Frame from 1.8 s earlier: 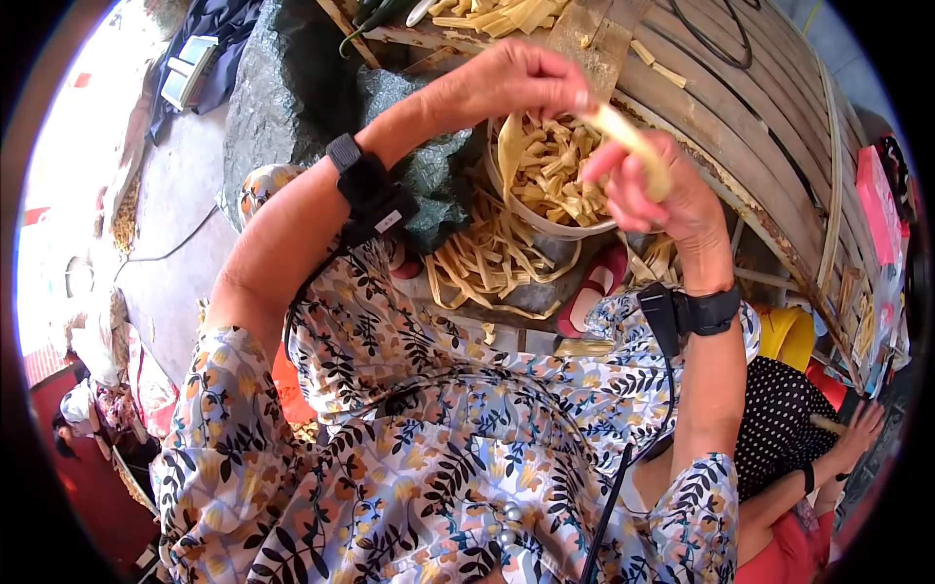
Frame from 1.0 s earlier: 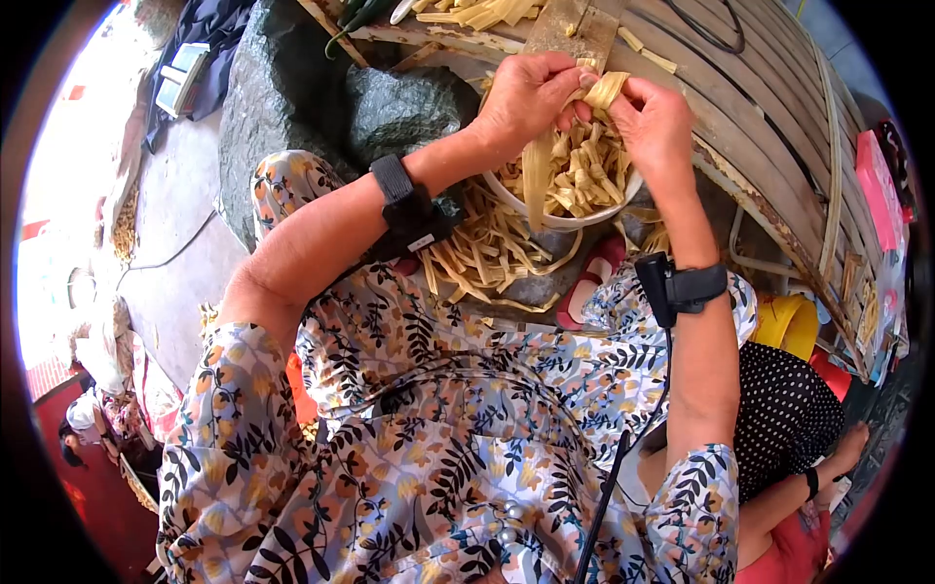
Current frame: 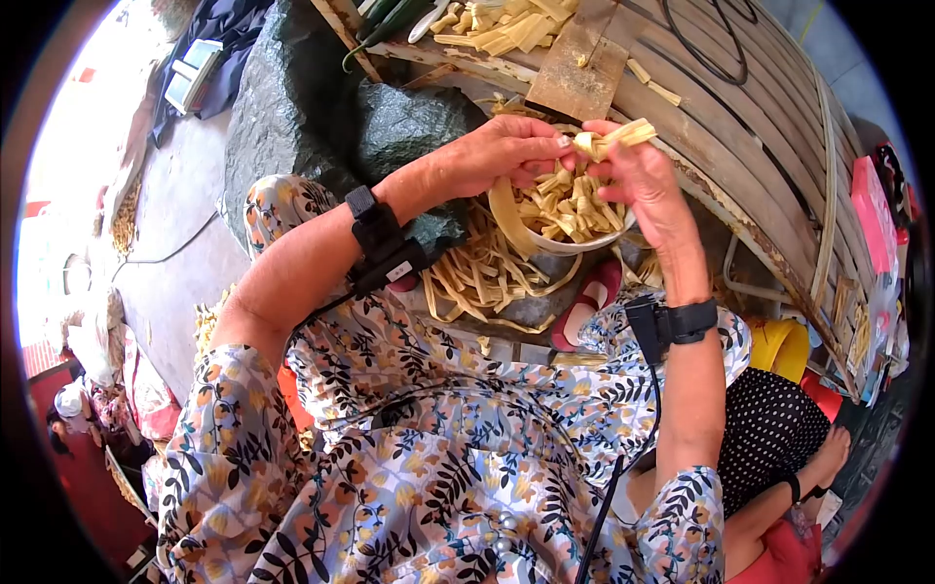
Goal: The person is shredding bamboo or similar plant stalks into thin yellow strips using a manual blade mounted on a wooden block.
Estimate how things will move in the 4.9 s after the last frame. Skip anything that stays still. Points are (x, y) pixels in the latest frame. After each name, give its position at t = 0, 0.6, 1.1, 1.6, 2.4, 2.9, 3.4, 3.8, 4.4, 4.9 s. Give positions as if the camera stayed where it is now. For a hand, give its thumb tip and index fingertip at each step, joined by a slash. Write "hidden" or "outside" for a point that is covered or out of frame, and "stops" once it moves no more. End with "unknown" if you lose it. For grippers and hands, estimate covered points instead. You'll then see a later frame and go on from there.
long pale yellow strip: (584, 143) (577, 150) (577, 137) (577, 149) (575, 144) (572, 111) (580, 92) (582, 25) (498, 113) (492, 132)
knotted yellow strip piece: hidden hidden hidden hidden hidden hidden hidden hidden (641, 78) (645, 142)
left hand: (566, 141)/(571, 168) (563, 147)/(577, 162) (569, 140)/(571, 151) (556, 141)/(545, 155) (555, 138)/(551, 153) (554, 108)/(552, 123) (557, 81)/(559, 98) (567, 23)/(565, 29) (555, 44)/(548, 42) (552, 73)/(552, 79)
right hand: (609, 142)/(591, 133) (617, 139)/(612, 129) (588, 141)/(581, 133) (632, 131)/(621, 136) (586, 151)/(580, 137) (613, 112)/(607, 113) (626, 94)/(623, 86) (641, 40)/(638, 36) (637, 71)/(632, 69) (628, 144)/(624, 132)

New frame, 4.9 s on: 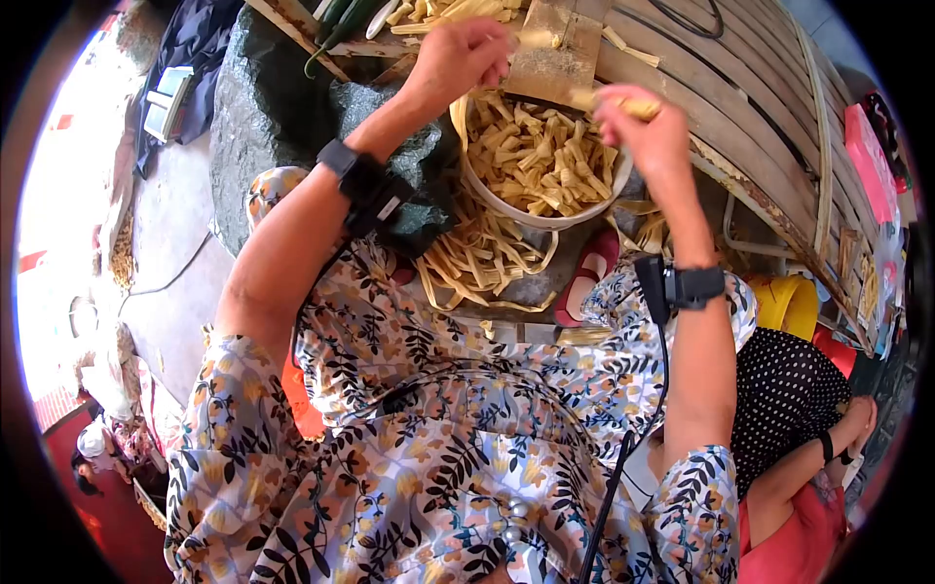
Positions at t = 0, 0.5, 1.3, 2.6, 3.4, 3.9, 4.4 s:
long pale yellow strip: (460, 114) (454, 169) (489, 66) (477, 53) (498, 63) stops
left hand: (513, 46)/(513, 52) (522, 119)/(515, 128) (512, 81)/(511, 96) (522, 82)/(522, 82) (543, 10)/(549, 6) (541, 1)/outside (540, 2)/(540, 3)
right hand: (601, 107)/(596, 96) (584, 183)/(594, 173) (538, 136)/(531, 147) (540, 109)/(535, 115) (588, 22)/(586, 16) (585, 15)/(584, 11) (582, 16)/(579, 12)

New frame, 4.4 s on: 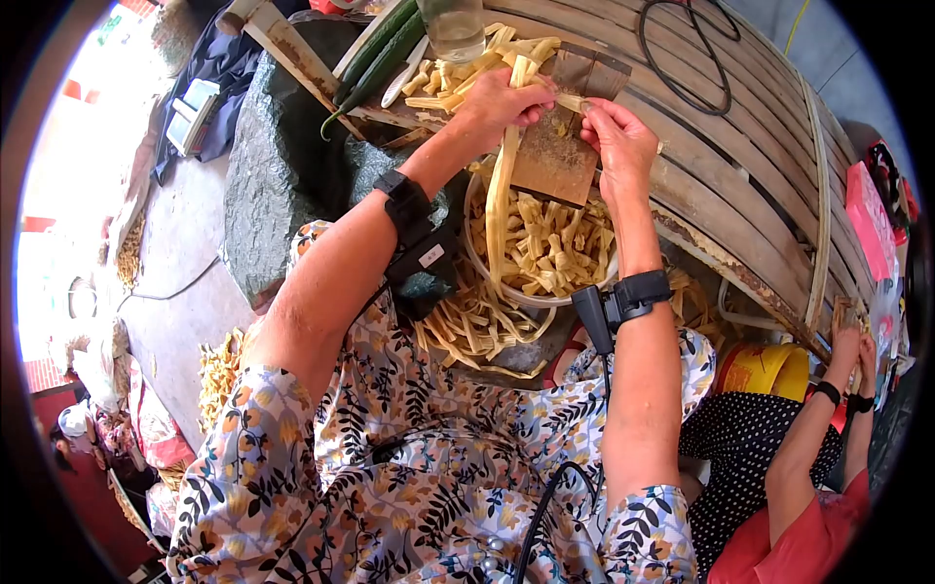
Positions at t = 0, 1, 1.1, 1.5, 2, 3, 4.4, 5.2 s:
long pale yellow strip: (508, 149) (502, 163) (510, 168) (519, 190) (498, 168) (497, 178) (477, 167) (502, 244)
left hand: (551, 92)/(551, 91) (558, 114)/(564, 124) (568, 124)/(569, 135) (584, 141)/(591, 154) (558, 109)/(558, 108) (569, 115)/(569, 104) (526, 88)/(530, 91) (565, 140)/(589, 201)
right hand: (589, 108)/(587, 102) (610, 102)/(612, 102) (590, 108)/(591, 102) (585, 126)/(582, 122) (595, 129)/(596, 120) (586, 121)/(584, 110) (614, 128)/(603, 130) (551, 193)/(553, 178)

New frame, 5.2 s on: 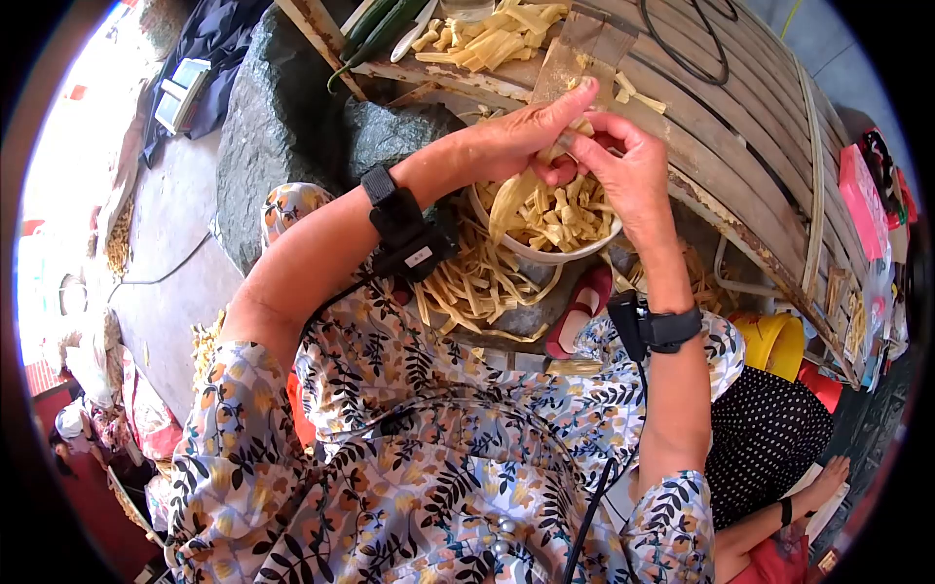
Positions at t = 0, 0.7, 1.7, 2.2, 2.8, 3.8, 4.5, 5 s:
long pale yellow strip: (520, 187) (571, 163) (584, 157) (574, 142) (577, 160) (566, 145) (571, 117) (572, 45)
left hand: (586, 83)/(606, 147) (563, 196)/(596, 191) (569, 157)/(580, 172) (583, 157)/(551, 164) (563, 164)/(569, 183) (545, 143)/(543, 166) (552, 115)/(546, 142) (559, 41)/(555, 57)
right hand: (571, 134)/(571, 123) (585, 155)/(576, 169) (563, 161)/(576, 122) (576, 156)/(578, 154) (565, 169)/(559, 155) (616, 127)/(595, 141) (598, 118)/(595, 109) (625, 56)/(620, 56)

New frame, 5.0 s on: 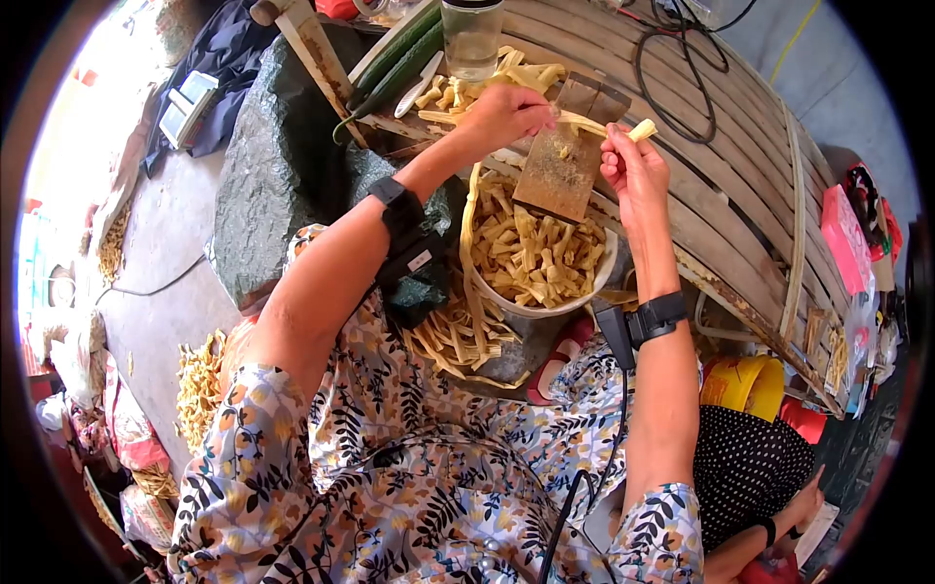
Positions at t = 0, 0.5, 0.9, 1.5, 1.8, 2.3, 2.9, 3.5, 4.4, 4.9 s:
long pale yellow strip: (567, 117) (475, 193) (565, 175) (566, 215) (573, 244) (541, 239) (556, 221) (577, 216) (558, 162) (566, 107)
left hand: (555, 114)/(550, 127) (555, 110)/(550, 120) (558, 176)/(560, 184) (543, 216)/(545, 203) (550, 246)/(559, 234) (552, 235)/(561, 257) (551, 204)/(550, 209) (562, 211)/(563, 234) (540, 156)/(535, 172) (553, 105)/(548, 113)
right hand: (614, 129)/(609, 128) (607, 127)/(602, 126) (593, 209)/(600, 185) (605, 191)/(601, 176) (572, 228)/(568, 237) (556, 230)/(544, 207) (551, 223)/(552, 218) (629, 199)/(624, 195) (613, 162)/(609, 163) (618, 117)/(614, 122)

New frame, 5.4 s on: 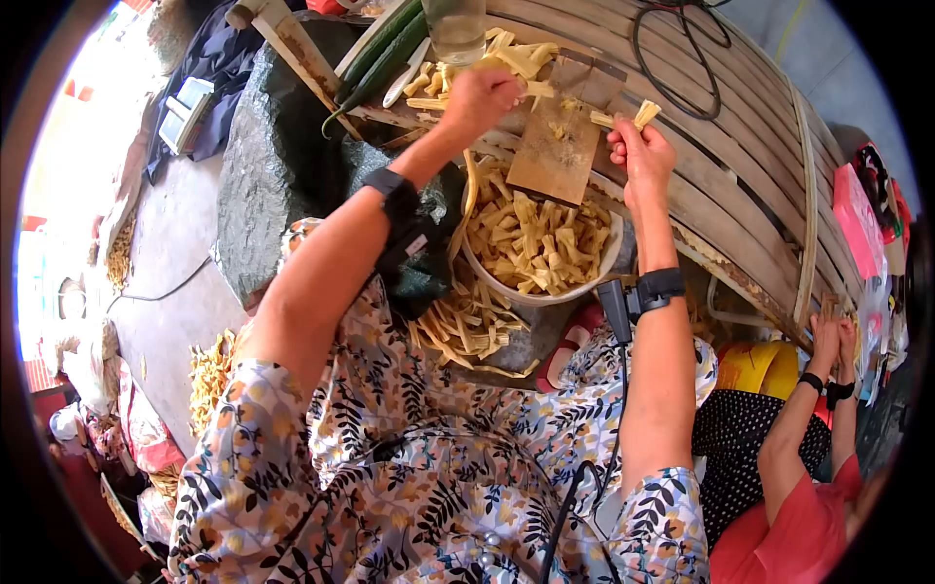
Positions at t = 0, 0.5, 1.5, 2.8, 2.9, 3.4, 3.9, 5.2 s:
long pale yellow strip: (472, 178) (559, 188) (567, 219) (554, 191) (545, 185) (539, 248) (553, 204) (560, 191)
left hand: (523, 91)/(518, 103) (550, 194)/(557, 188) (538, 196)/(529, 224) (533, 186)/(541, 201) (529, 179)/(541, 190) (506, 215)/(531, 214) (518, 193)/(518, 210) (555, 180)/(552, 181)
right hand: (616, 117)/(612, 125) (581, 194)/(581, 175) (576, 252)/(530, 237) (619, 194)/(600, 180) (604, 186)/(574, 182) (547, 251)/(537, 269) (612, 265)/(544, 234) (572, 192)/(571, 181)

